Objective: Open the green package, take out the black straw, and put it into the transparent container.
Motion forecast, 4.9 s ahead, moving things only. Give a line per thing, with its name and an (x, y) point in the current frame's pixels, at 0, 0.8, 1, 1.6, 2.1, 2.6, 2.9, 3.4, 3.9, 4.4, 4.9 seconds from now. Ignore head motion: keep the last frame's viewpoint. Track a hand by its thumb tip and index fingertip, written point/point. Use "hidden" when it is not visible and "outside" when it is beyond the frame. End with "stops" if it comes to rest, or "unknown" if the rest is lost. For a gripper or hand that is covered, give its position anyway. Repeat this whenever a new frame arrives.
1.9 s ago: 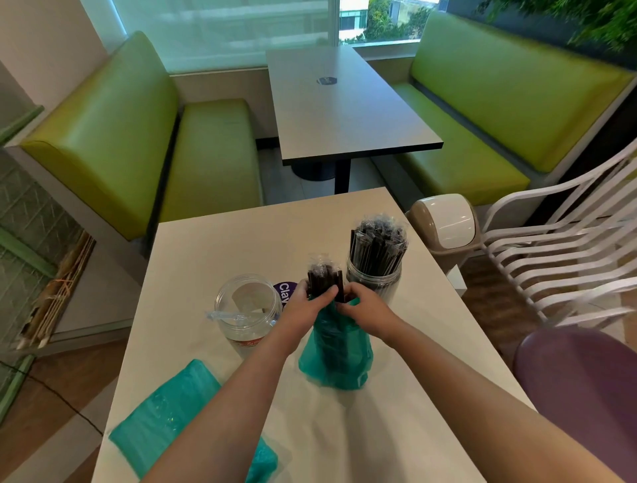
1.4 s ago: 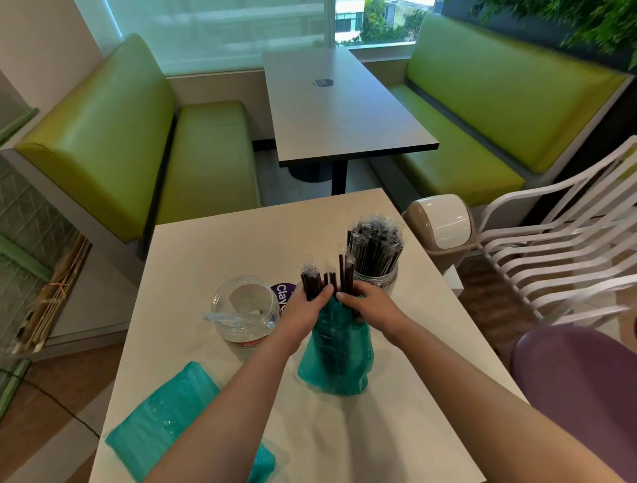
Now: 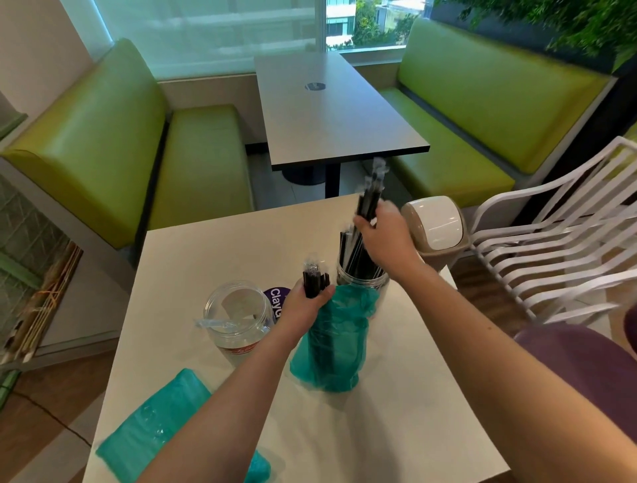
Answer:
bunch of black straws: (365, 214) (350, 248) hidden hidden hidden hidden hidden hidden hidden hidden hidden
bunch of black straws: hidden hidden hidden hidden hidden (332, 287) (338, 284) (359, 247) (357, 233) (350, 248) hidden
right hand: (356, 214)/(360, 209) (340, 239)/(346, 231) (345, 225)/(343, 223) (338, 278)/(334, 273) (325, 311)/(322, 297) (325, 300)/(330, 293) (329, 297)/(330, 290) (355, 230)/(353, 229) (351, 225)/(355, 218) (340, 214)/(341, 198) (339, 244)/(343, 230)

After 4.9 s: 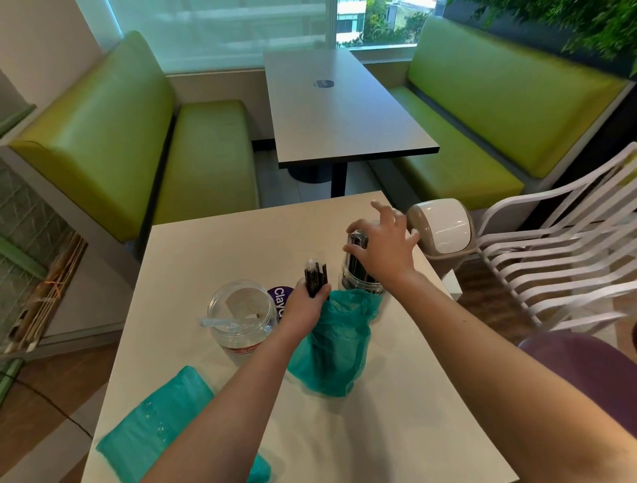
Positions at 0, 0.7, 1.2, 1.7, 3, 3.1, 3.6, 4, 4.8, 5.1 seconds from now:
green plastic package: (333, 345) (334, 344) (327, 349) (333, 361) (329, 358) (330, 354) (345, 341) (348, 337) stops
bunch of black straws: hidden hidden hidden hidden (342, 279) (347, 278) (376, 249) (400, 204) (373, 245) hidden
bunch of black straws: hidden hidden hidden hidden (316, 277) (315, 276) (327, 270) (342, 265) (341, 269) (340, 269)
left hand: (329, 283)/(318, 278) (330, 282)/(320, 278) (325, 279)/(321, 277) (330, 281)/(330, 281) (333, 277)/(333, 275) (332, 277)/(335, 272) (344, 264)/(345, 265) (356, 265)/(348, 277) stops
right hand: (346, 246)/(351, 232) (364, 241)/(358, 226) (331, 296)/(334, 285) (324, 299)/(326, 295) (333, 286)/(326, 276) (337, 282)/(333, 274) (370, 236)/(369, 231) (399, 185)/(401, 185) (361, 238)/(386, 195) (369, 260)/(360, 227)

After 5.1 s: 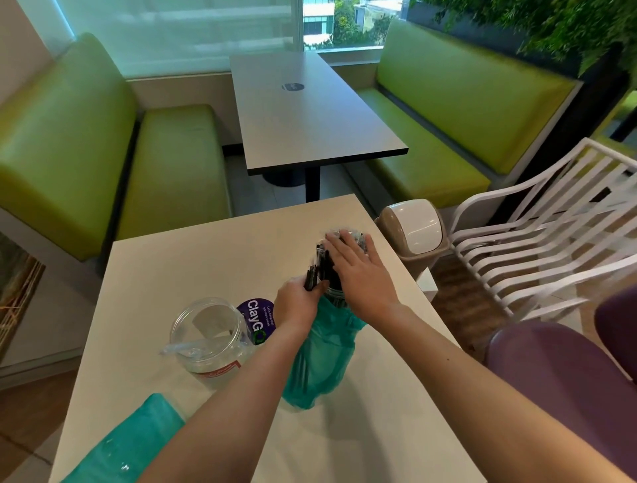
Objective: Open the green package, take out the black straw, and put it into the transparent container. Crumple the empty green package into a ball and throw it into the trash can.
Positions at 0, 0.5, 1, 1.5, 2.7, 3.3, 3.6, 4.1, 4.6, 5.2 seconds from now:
green plastic package: (324, 354) (297, 349) (291, 369) (315, 344) stops
bunch of black straws: (312, 280) (288, 280) (289, 287) (326, 275) (346, 253) hidden hidden hidden hidden hidden
left hand: (326, 278)/(319, 291) (305, 278)/(309, 271) (306, 288)/(307, 281) (300, 275)/(305, 272) (330, 280)/(316, 268) (323, 278)/(308, 258) (328, 280)/(317, 258) (329, 280)/(317, 258) (327, 280)/(318, 258) (311, 284)/(307, 275)
right hand: (339, 270)/(329, 236) (319, 287)/(314, 282) (290, 310)/(289, 292) (319, 260)/(317, 265) (334, 262)/(346, 239) (320, 263)/(323, 232) (324, 261)/(321, 238) (333, 247)/(328, 227) (324, 259)/(326, 225) (291, 356)/(312, 326)

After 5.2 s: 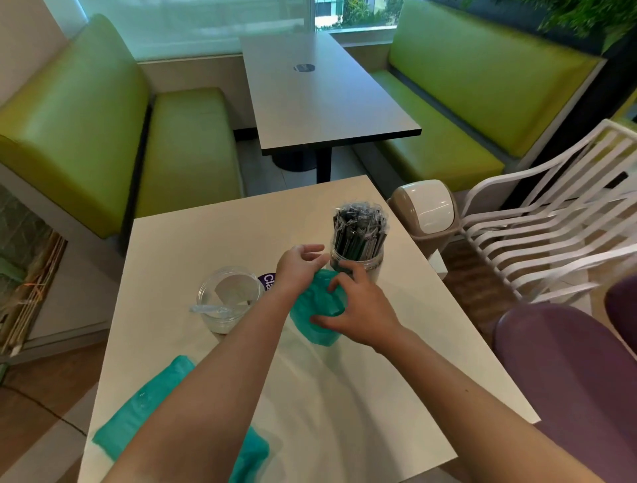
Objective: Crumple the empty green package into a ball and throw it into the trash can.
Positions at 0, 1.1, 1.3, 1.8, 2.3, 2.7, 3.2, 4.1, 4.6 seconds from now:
green plastic package: (317, 308) (331, 348) (331, 343) (331, 359) (325, 345) (328, 357) (324, 343) (324, 323) (339, 322)
left hand: (328, 254)/(324, 246) (348, 359)/(337, 333) (340, 355)/(331, 335) (319, 365)/(317, 344) (298, 348)/(295, 340) (302, 337)/(305, 336) (306, 328)/(302, 328) (305, 313)/(308, 297) (326, 315)/(323, 318)
right hand: (311, 318)/(329, 292) (380, 293)/(377, 296) (347, 324)/(366, 304) (344, 322)/(331, 299) (369, 304)/(355, 302) (357, 364)/(358, 351) (356, 333)/(347, 314) (328, 322)/(345, 320) (344, 312)/(346, 305)

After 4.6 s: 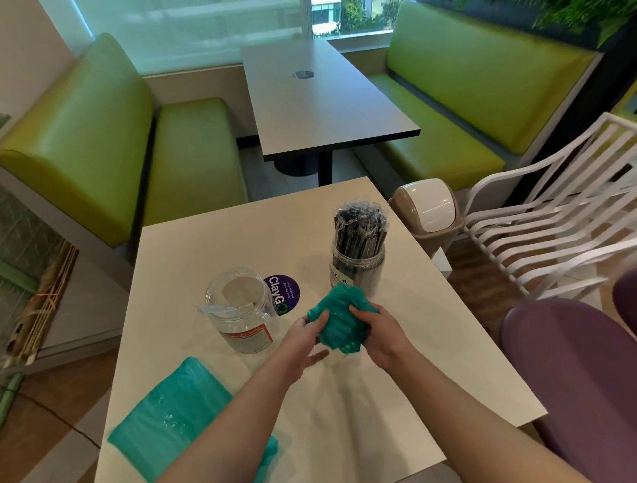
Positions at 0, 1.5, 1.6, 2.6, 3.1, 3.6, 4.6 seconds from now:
green plastic package: (342, 318) (355, 330) (362, 330) (453, 333) (454, 269) (451, 238) (429, 222)
white trash can swing lid: (431, 205) (431, 205) (431, 205) (431, 205) (431, 205) (431, 205) (427, 183)
left hand: (330, 313)/(327, 316) (348, 326)/(337, 330) (353, 320)/(353, 333) (447, 314)/(434, 312) (449, 253)/(444, 265) (441, 233)/(431, 244) (419, 212)/(404, 202)
right hand: (347, 309)/(350, 303) (362, 321)/(360, 331) (369, 322)/(369, 330) (454, 338)/(465, 322) (459, 269)/(465, 261) (453, 232)/(463, 227) (435, 215)/(435, 212)

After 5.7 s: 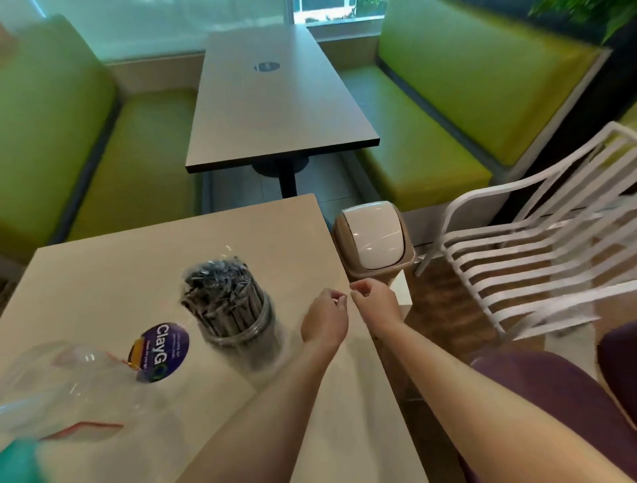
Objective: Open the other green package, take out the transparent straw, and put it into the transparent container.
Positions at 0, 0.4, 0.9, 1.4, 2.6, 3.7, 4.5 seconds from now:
green plastic package: (18, 464) (18, 464) (18, 464) outside outside (4, 422) outside
left hand: (340, 293)/(341, 295) (285, 372)/(289, 372) (129, 477)/(135, 472) outside outside outside outside
right hand: (354, 289)/(351, 284) (313, 365)/(310, 366) (176, 473)/(176, 469) outside outside outside outside

